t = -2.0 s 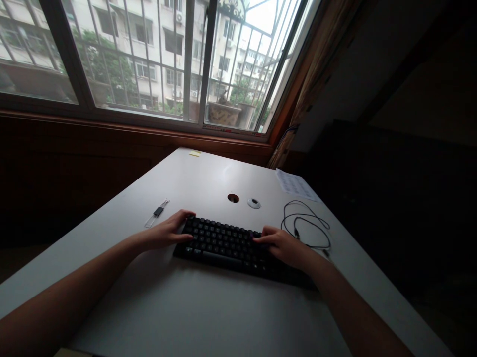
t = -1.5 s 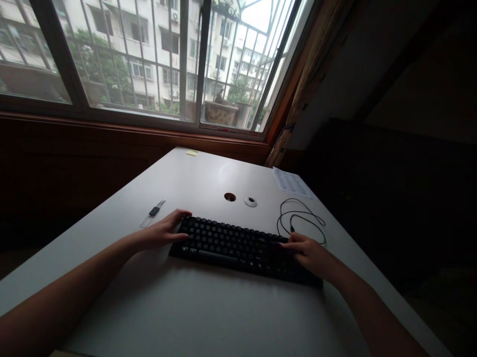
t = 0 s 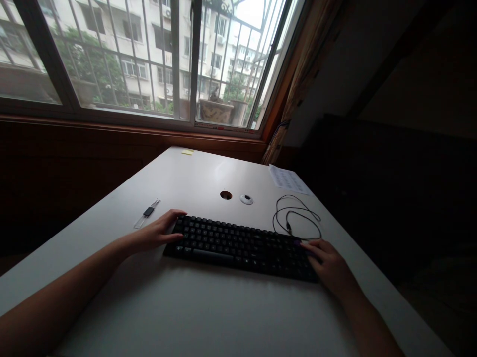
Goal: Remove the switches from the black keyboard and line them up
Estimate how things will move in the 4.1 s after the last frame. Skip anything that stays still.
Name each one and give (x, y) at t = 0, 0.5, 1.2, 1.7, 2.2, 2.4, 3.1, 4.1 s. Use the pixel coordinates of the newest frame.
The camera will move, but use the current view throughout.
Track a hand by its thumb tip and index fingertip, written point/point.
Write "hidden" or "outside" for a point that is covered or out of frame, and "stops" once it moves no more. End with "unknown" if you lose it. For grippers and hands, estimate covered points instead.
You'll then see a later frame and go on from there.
purple-handled screwdriver: hidden (342, 255) (337, 252) (324, 261) stops
left hand: (181, 236)/(188, 216) (181, 236)/(188, 215) (180, 234)/(185, 212) (179, 234)/(184, 209) (161, 203)/(163, 197) (149, 199)/(149, 194) (156, 209)/(151, 210) (151, 205)/(149, 205)
right hand: (310, 253)/(300, 247) (342, 257)/(335, 245) (334, 252)/(336, 238) (338, 251)/(338, 241) (334, 253)/(329, 247) (332, 253)/(326, 246) (303, 254)/(295, 243) (300, 254)/(292, 244)

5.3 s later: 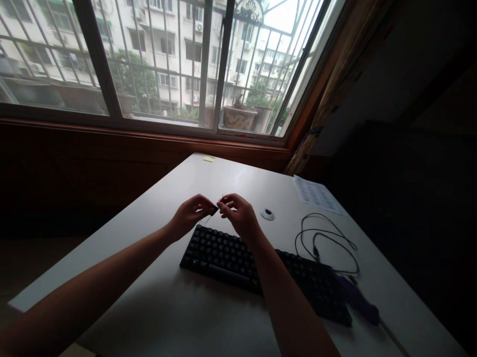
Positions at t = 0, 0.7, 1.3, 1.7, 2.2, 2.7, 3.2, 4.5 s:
wire keycap puller with black grip: (215, 209) (234, 212) (210, 213) (203, 214) (203, 217) (204, 218) (204, 218) (211, 212)
left hand: (214, 212)/(210, 208) (189, 231)/(196, 222) (193, 235)/(199, 227) (193, 235)/(199, 227) (195, 232)/(200, 227) (199, 228)/(202, 228) stops
right hand: (218, 204)/(218, 204) (236, 210)/(234, 210) (212, 212)/(211, 213) (202, 218)/(200, 219) (202, 222)/(202, 225) (203, 222)/(202, 224) (204, 222)/(202, 225) (204, 217)/(205, 216)

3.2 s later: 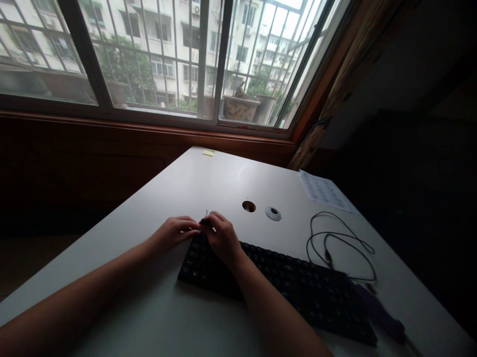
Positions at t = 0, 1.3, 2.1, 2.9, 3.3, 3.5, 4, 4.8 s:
wire keycap puller with black grip: (204, 222) (212, 215) (211, 216) (212, 216) (212, 216) (217, 213) (227, 206) (300, 246)
black keycap: hidden (201, 227) (199, 229) (199, 229) (198, 229) (198, 227) (193, 222) (205, 202)
left hand: (198, 233)/(201, 231) (198, 232)/(202, 227) (196, 232)/(201, 225) (197, 230)/(198, 227) (196, 230)/(198, 228) (196, 230)/(199, 225) (193, 225)/(194, 219) (205, 204)/(207, 199)
right hand: (204, 226)/(202, 228) (204, 220)/(205, 219) (203, 221)/(203, 220) (203, 222)/(205, 221) (204, 223)/(206, 220) (209, 217)/(211, 216) (220, 210)/(220, 211) (295, 245)/(288, 246)

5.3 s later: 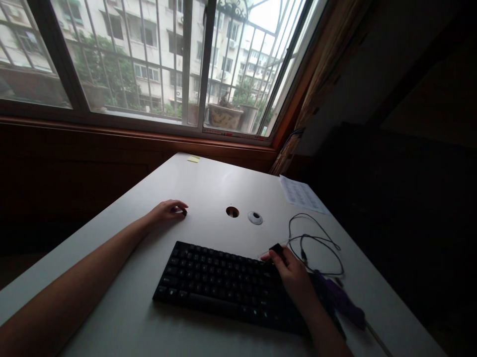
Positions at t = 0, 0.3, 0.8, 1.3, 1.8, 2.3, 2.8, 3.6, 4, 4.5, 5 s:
wire keycap puller with black grip: (277, 250) (276, 250) (273, 252) (273, 251) (272, 251) (272, 251) (272, 251) (273, 251) (273, 251) (254, 246) (192, 231)
left hand: (183, 216)/(186, 209) (184, 215)/(187, 207) (184, 215)/(188, 207) (184, 216)/(188, 207) (184, 217)/(189, 209) (186, 218)/(190, 209) (186, 218)/(190, 210) (186, 219)/(190, 209) (179, 203)/(182, 201) (177, 236)/(183, 233) (175, 250)/(180, 245)
right hand: (271, 252)/(267, 257) (271, 252)/(267, 258) (268, 254)/(263, 258) (267, 253)/(263, 258) (267, 254)/(263, 259) (268, 254)/(264, 259) (267, 254)/(264, 259) (268, 254)/(264, 259) (268, 253)/(266, 257) (250, 250)/(248, 251) (192, 234)/(193, 240)

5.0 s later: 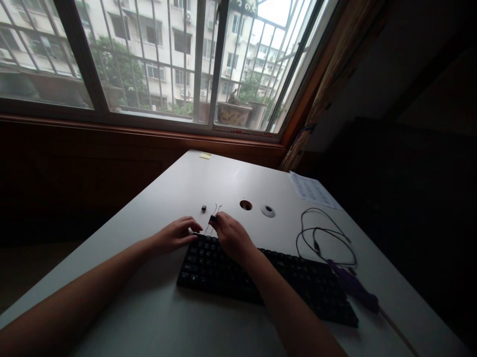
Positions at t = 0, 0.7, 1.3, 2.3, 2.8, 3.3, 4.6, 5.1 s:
wire keycap puller with black grip: (213, 220) (212, 229) (213, 229) (220, 221) (220, 220) (220, 219) (220, 219) (223, 217)
left hand: (198, 237)/(202, 233) (206, 239)/(209, 238) (208, 240)/(208, 238) (207, 240)/(207, 240) stops
right hand: (214, 223)/(214, 228) (215, 231)/(213, 236) (214, 233)/(214, 236) (217, 226)/(217, 229) (215, 225)/(215, 228) (215, 225)/(216, 228) (215, 224)/(216, 227) (217, 221)/(219, 225)

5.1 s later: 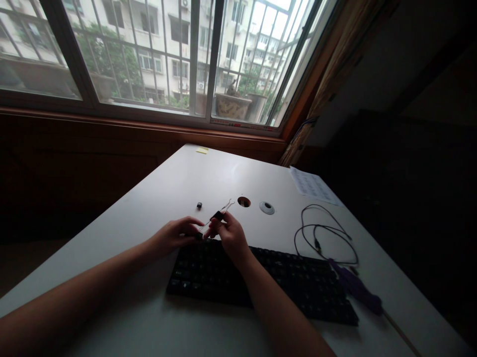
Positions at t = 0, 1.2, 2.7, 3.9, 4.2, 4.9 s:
wire keycap puller with black grip: (218, 215) (221, 215) (222, 216) (213, 233) (225, 221) (215, 204)
black keycap: (198, 236) (192, 226) (193, 227) (197, 229) (210, 218) (207, 208)
left hand: (198, 241)/(202, 228) (194, 228)/(190, 227) (194, 229)/(193, 227) (196, 232)/(196, 229) (192, 234)/(194, 234) (190, 235)/(192, 237)
right hand: (212, 219)/(214, 223) (216, 218)/(216, 222) (217, 219)/(219, 218) (200, 233)/(199, 226) (211, 221)/(210, 217) (209, 208)/(208, 206)

